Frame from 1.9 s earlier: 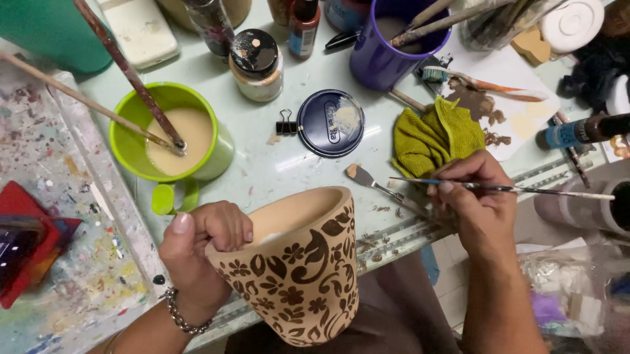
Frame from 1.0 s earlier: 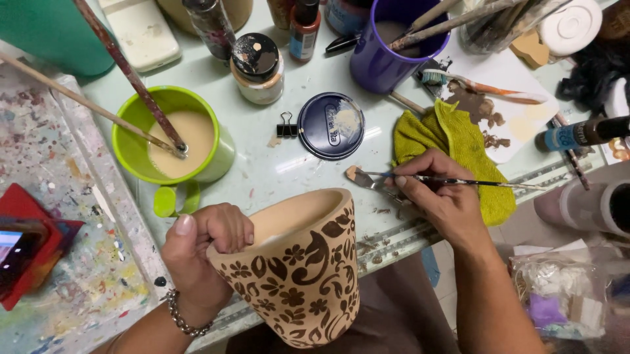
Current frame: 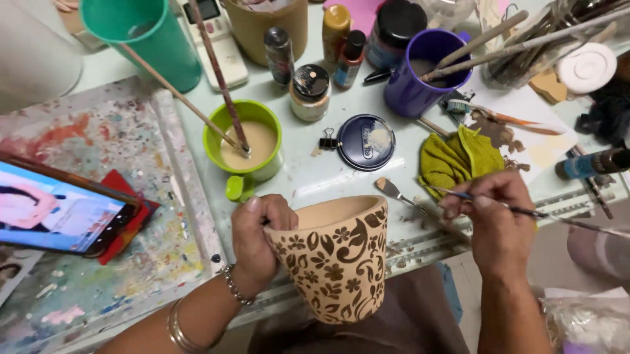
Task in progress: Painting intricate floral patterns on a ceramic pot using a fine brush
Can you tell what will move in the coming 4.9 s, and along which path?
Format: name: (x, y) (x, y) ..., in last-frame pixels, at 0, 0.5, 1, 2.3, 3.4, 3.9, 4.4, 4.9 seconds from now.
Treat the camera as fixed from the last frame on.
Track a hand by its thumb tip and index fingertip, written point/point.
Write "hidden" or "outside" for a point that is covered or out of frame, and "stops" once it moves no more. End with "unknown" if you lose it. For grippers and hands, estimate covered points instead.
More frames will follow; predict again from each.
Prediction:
floral-patterned ceramic pot: (333, 259) (336, 269) (337, 279) (341, 274) (313, 299) stops
fine paintbrush with dark paint-flecked handle: (527, 211) outside outside outside outside outside outside outside
left hand: (255, 200)/(277, 234) (258, 211)/(283, 243) (265, 224)/(285, 254) (274, 242)/(290, 259) (302, 206)/(278, 242) stops
right hand: (478, 200)/(478, 194) (434, 332)/(441, 329) (408, 341)/(420, 344) (410, 336)/(419, 335) (422, 353)/(424, 349) (404, 330)/(410, 329) (397, 323)/(403, 315) (396, 322)/(403, 319)

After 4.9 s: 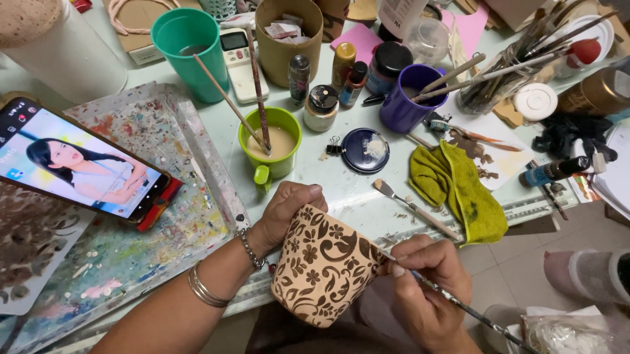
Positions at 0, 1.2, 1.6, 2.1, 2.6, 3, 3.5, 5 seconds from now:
fine paintbrush with dark paint-flecked handle: (460, 304) (461, 307) (470, 307) (447, 217) (432, 216) (488, 301) (464, 304) (484, 303)
right hand: (400, 269)/(405, 268) (400, 275)/(402, 275) (412, 284)/(410, 278) (399, 196)/(401, 196) (389, 199)/(391, 196) (420, 277)/(422, 275) (403, 272)/(406, 274) (412, 271)/(412, 268)

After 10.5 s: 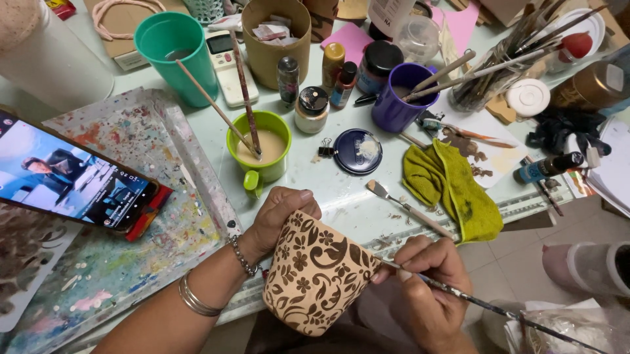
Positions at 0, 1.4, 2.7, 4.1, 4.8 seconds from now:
fine paintbrush with dark paint-flecked handle: (487, 306) (446, 226) (436, 236) (428, 252) (459, 313)
right hand: (412, 275)/(411, 271) (396, 201)/(398, 199) (393, 205)/(394, 203) (391, 221)/(390, 218) (412, 296)/(424, 296)

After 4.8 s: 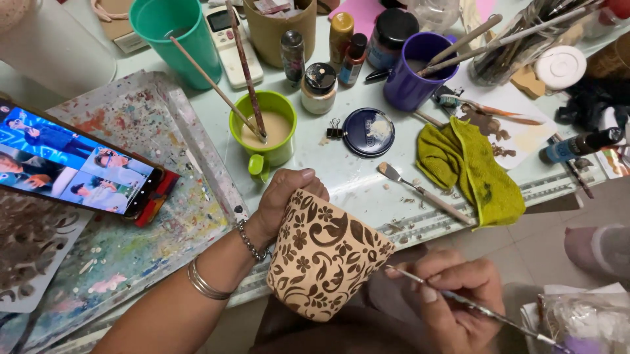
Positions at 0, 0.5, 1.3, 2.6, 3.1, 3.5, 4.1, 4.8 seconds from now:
fine paintbrush with dark paint-flecked handle: (477, 308) (444, 310) (447, 309) (444, 306) (446, 309) (447, 309) (445, 305) (444, 303)
right hand: (425, 288)/(438, 289) (400, 288)/(413, 289) (401, 286)/(412, 285) (401, 285)/(411, 287) (400, 285)/(412, 289) (404, 284)/(412, 289) (403, 283)/(410, 280) (402, 283)/(409, 277)

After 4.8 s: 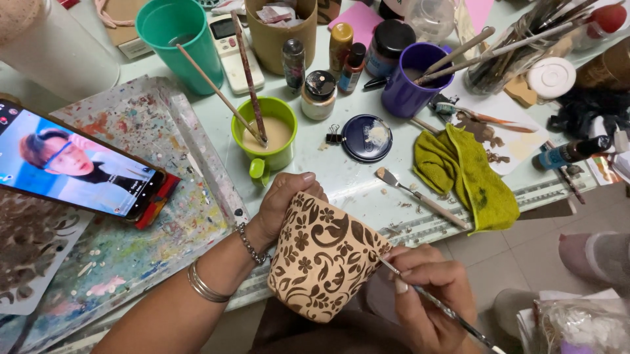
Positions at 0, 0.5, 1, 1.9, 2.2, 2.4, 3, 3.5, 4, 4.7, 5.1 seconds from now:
floral-patterned ceramic pot: (324, 257) (323, 255) (323, 254) (325, 255) (325, 255) (325, 255) (325, 255) (327, 252) (334, 245) (364, 256) (387, 270)
fine paintbrush with dark paint-flecked handle: (444, 308) (442, 309) (451, 308) (444, 306) (444, 308) (443, 308) (447, 305) (465, 306) (474, 289) (476, 295) (493, 314)
left hand: (314, 175)/(291, 207) (313, 175)/(290, 205) (313, 174)/(291, 206) (314, 175)/(291, 204) (314, 176)/(293, 207) (314, 174)/(294, 207) (314, 175)/(292, 204) (315, 173)/(290, 201) (303, 158)/(314, 196) (300, 160)/(333, 189) (398, 195)/(387, 222)
right hand: (403, 288)/(409, 282) (401, 288)/(405, 288) (408, 287)/(411, 286) (394, 285)/(400, 283) (396, 290)/(402, 287) (393, 289)/(400, 286) (401, 286)/(408, 284) (427, 293)/(435, 291) (438, 238)/(422, 220) (440, 235)/(433, 224) (457, 241)/(448, 228)

